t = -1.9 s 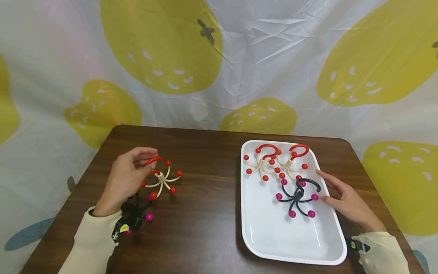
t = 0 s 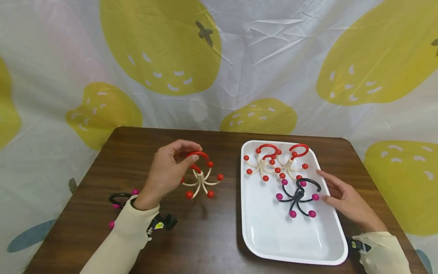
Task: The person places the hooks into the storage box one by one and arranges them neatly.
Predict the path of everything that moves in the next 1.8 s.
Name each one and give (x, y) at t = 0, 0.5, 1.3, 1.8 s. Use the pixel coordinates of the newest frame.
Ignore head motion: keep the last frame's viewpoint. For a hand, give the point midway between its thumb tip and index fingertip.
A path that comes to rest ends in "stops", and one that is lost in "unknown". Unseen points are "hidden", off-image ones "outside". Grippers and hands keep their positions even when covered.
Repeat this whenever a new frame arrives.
red and cream multi-prong hook: (201, 177) (215, 175) (242, 174) (261, 180)
left hand: (204, 152) (221, 150) (249, 151) (269, 155)

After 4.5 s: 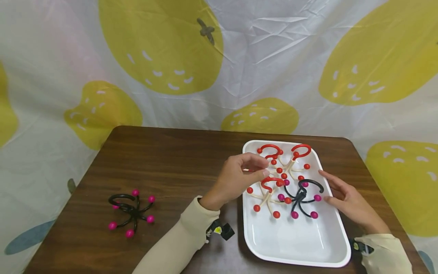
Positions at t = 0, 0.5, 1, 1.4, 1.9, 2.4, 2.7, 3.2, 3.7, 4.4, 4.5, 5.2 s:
black hook with pink balls: (134, 212) (134, 212) (134, 212) (134, 212) (134, 212) (134, 212) (134, 212) (134, 212) (135, 212) (142, 207) (143, 206) (148, 198)
left hand: (268, 167) (246, 160) (225, 160) (205, 160) (175, 161) (151, 163) (137, 167) (133, 180) (133, 189) (134, 188) (135, 187) (142, 176)

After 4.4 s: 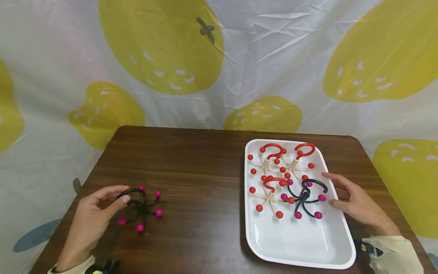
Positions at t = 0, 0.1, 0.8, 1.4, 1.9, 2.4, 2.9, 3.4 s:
black hook with pink balls: (141, 207) (142, 206) (146, 198) (156, 193) (168, 193) (190, 199) (222, 203) (257, 212)
left hand: (137, 188) (137, 187) (144, 176) (156, 170) (175, 169) (199, 175) (231, 180) (268, 190)

